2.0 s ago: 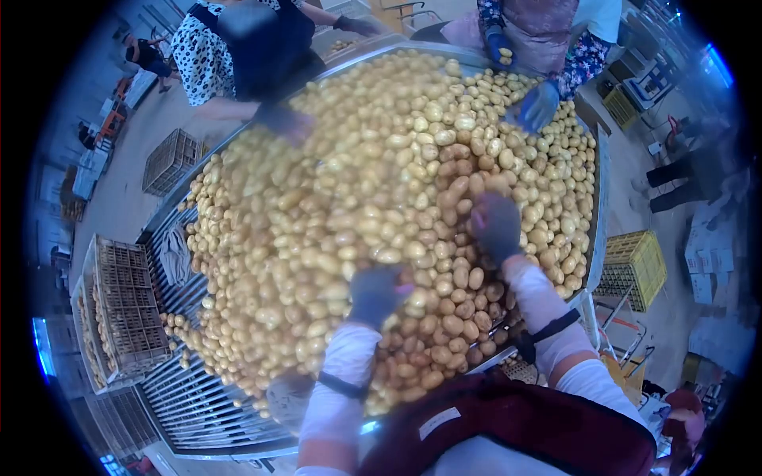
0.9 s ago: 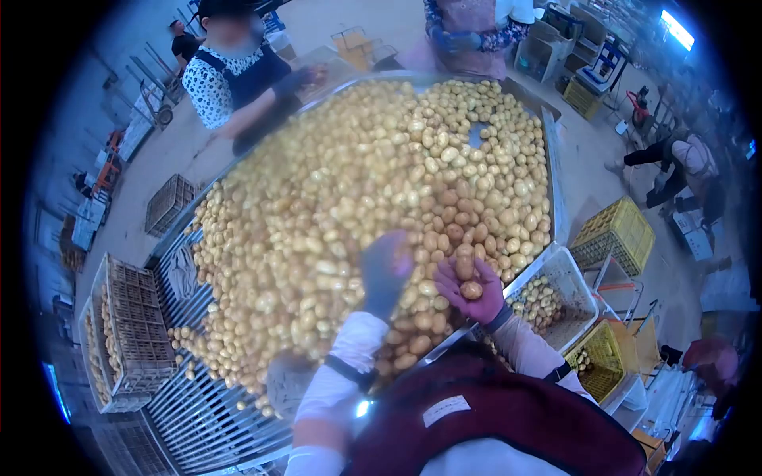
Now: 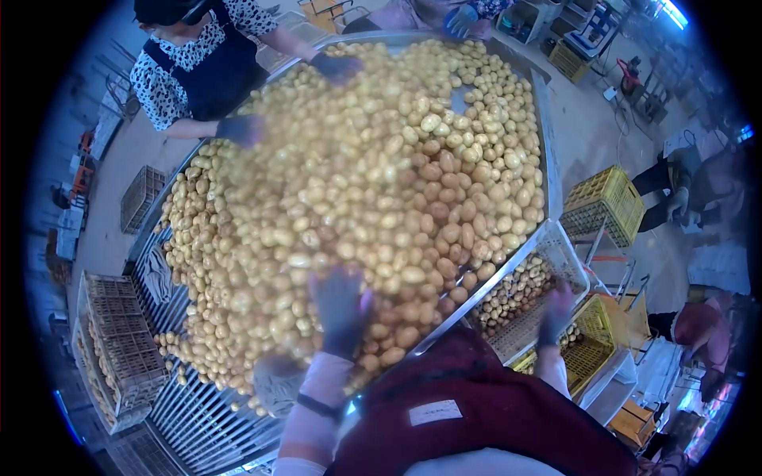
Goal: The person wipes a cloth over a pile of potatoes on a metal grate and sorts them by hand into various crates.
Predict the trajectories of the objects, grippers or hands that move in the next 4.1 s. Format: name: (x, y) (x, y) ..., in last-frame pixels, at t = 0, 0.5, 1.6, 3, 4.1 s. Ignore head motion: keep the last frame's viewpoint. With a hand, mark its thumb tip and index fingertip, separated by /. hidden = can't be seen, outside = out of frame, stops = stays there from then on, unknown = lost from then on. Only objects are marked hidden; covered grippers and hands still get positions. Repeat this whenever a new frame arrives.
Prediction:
left hand: (365, 291)/(356, 272) (358, 296)/(349, 279) (351, 323)/(340, 304) (393, 339)/(381, 315) (451, 334)/(441, 299)
right hand: (556, 303)/(559, 293) (418, 196)/(416, 181) (566, 331)/(581, 324) (438, 260)/(430, 239) (472, 293)/(449, 290)

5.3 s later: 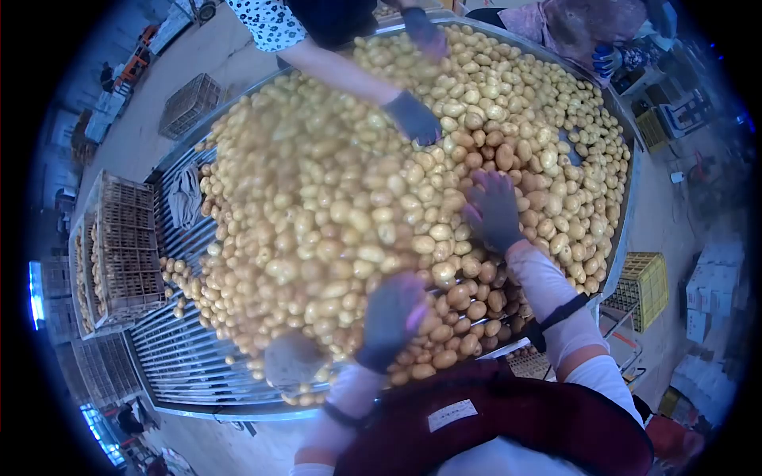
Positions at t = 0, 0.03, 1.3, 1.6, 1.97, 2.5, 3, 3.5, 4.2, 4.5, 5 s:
handful of yellow potatoes: hidden hidden hidden (360, 314) (385, 327) (522, 372) hidden hidden hidden hidden hidden
left hand: (424, 300)/(419, 281) (423, 289)/(418, 267) (352, 305)/(352, 295) (324, 306)/(362, 294) (350, 313)/(391, 299) (522, 380)/(531, 360) (542, 391)/(557, 355) (376, 352)/(358, 331) (375, 345)/(355, 323) (375, 344)/(355, 322) (279, 360)/(276, 359)
right hand: (467, 208)/(471, 192) (467, 202)/(471, 187) (414, 227)/(402, 212) (403, 228)/(392, 216) (462, 277)/(460, 256) (534, 374)/(524, 359) (565, 411)/(562, 405) (491, 339)/(506, 316) (418, 238)/(422, 216) (386, 278)/(393, 262) (394, 324)/(391, 306)

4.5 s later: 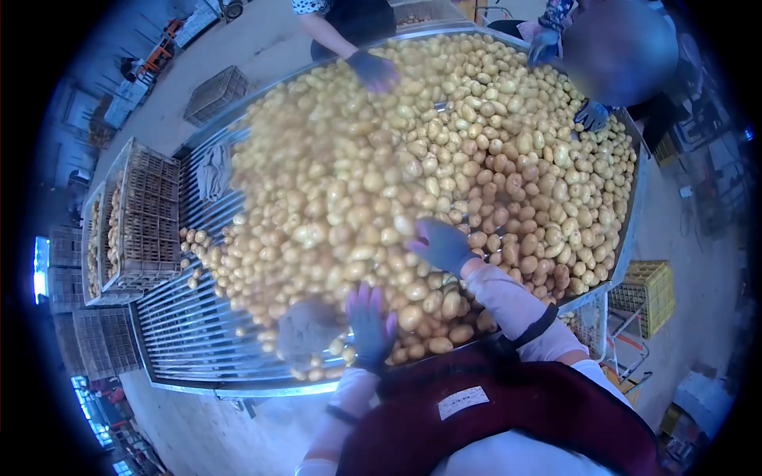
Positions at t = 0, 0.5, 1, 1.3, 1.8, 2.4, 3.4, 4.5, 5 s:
grey cloth: (308, 330) (310, 319) (380, 307) (425, 289) (460, 280) (470, 282) (468, 291) (485, 231) (472, 204)
left hand: (394, 312)/(378, 287) (295, 326)/(291, 326) (257, 313)/(275, 293) (304, 280)/(312, 238) (397, 336)/(385, 309) (331, 314)/(332, 296) (406, 322)/(402, 292) (280, 234)/(265, 210) (396, 234)/(392, 209)
right hand: (410, 245)/(417, 233) (417, 287)/(415, 269) (472, 276)/(474, 247) (641, 204)/(638, 191) (535, 276)/(537, 257) (603, 269)/(609, 247) (620, 245)/(624, 231) (622, 142)/(644, 130) (551, 146)/(562, 129)

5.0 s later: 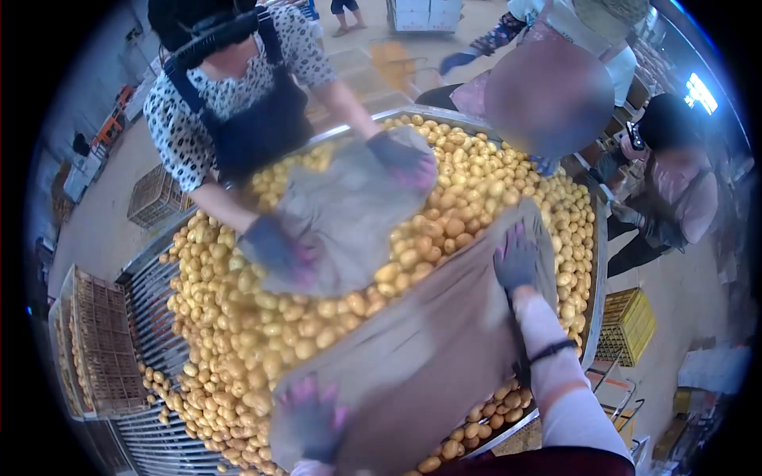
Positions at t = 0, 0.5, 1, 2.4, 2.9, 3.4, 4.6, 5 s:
grey cloth: (417, 351) (396, 362) (382, 337) (421, 318) (436, 300) (434, 328) (339, 434) (325, 374)
left hand: (341, 403)/(332, 381) (360, 393)/(347, 366) (359, 395)/(350, 375) (406, 299)/(389, 277) (419, 333)/(414, 310) (400, 328)/(396, 320) (324, 449)/(309, 436) (303, 361)/(292, 348)
right hand: (500, 253)/(511, 229) (436, 281)/(432, 261) (387, 297)/(380, 282) (424, 263)/(420, 243) (444, 306)/(438, 289) (439, 275)/(440, 261) (374, 423)/(369, 411) (327, 340)/(333, 333)

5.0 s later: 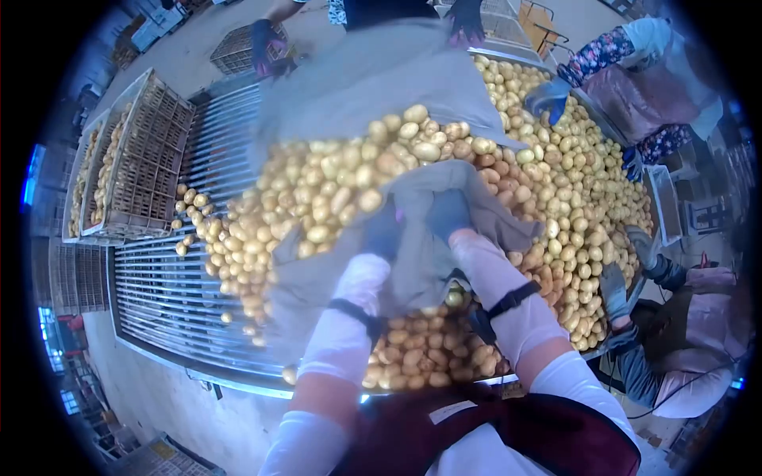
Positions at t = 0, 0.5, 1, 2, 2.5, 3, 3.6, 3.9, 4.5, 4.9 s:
grey cloth: (411, 244) (409, 251) (403, 280) (391, 303) (417, 342) (413, 327) (404, 286) (403, 287) (404, 299) (406, 286)
left hand: (400, 221)/(392, 205) (399, 227)/(386, 204) (416, 305)/(407, 276) (360, 324)/(353, 311) (337, 380)/(337, 378) (409, 374)/(398, 337) (403, 326)/(385, 293) (404, 338)/(399, 307) (410, 367)/(410, 336) (411, 335)/(408, 308)
right hand: (428, 212)/(433, 210) (421, 229)/(423, 200) (435, 301)/(437, 262) (461, 286)/(462, 279) (551, 324)/(543, 321) (453, 369)/(462, 326) (430, 314)/(434, 273) (429, 327)/(430, 296) (455, 357)/(446, 336) (450, 324)/(448, 303)

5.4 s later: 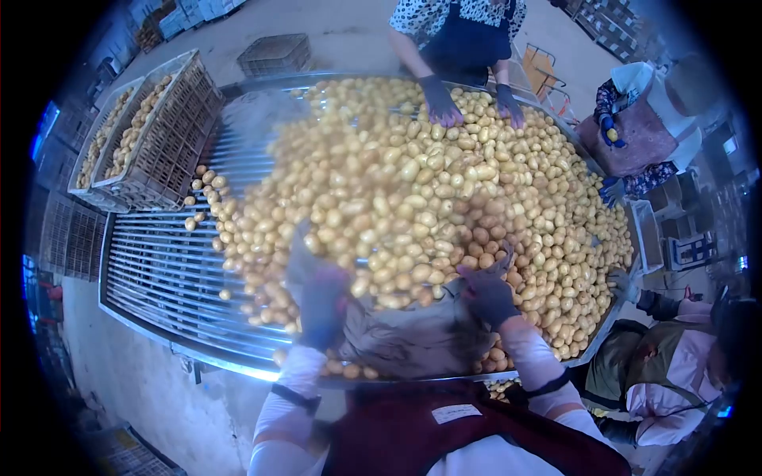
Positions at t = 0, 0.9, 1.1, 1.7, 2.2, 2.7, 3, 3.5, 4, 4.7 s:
grey cloth: (402, 331) (361, 207) (358, 190) (361, 205) (412, 249) (457, 182) (452, 194) (442, 246) (441, 210) (421, 240)
left hand: (346, 301)/(345, 275) (259, 181)/(249, 171) (308, 183)/(300, 168) (333, 207)/(334, 189) (419, 226)/(418, 211) (457, 147)/(457, 136) (461, 189)/(461, 180) (453, 275)/(450, 261) (461, 206)/(455, 190) (379, 353)/(374, 340)
right hand: (465, 291)/(466, 277) (444, 147)/(447, 134) (402, 157)/(401, 143) (380, 178)/(388, 175) (453, 252)/(461, 223) (502, 152)/(514, 133) (496, 188)/(493, 170) (467, 268)/(460, 249) (494, 177)/(499, 164) (430, 229)/(427, 208)

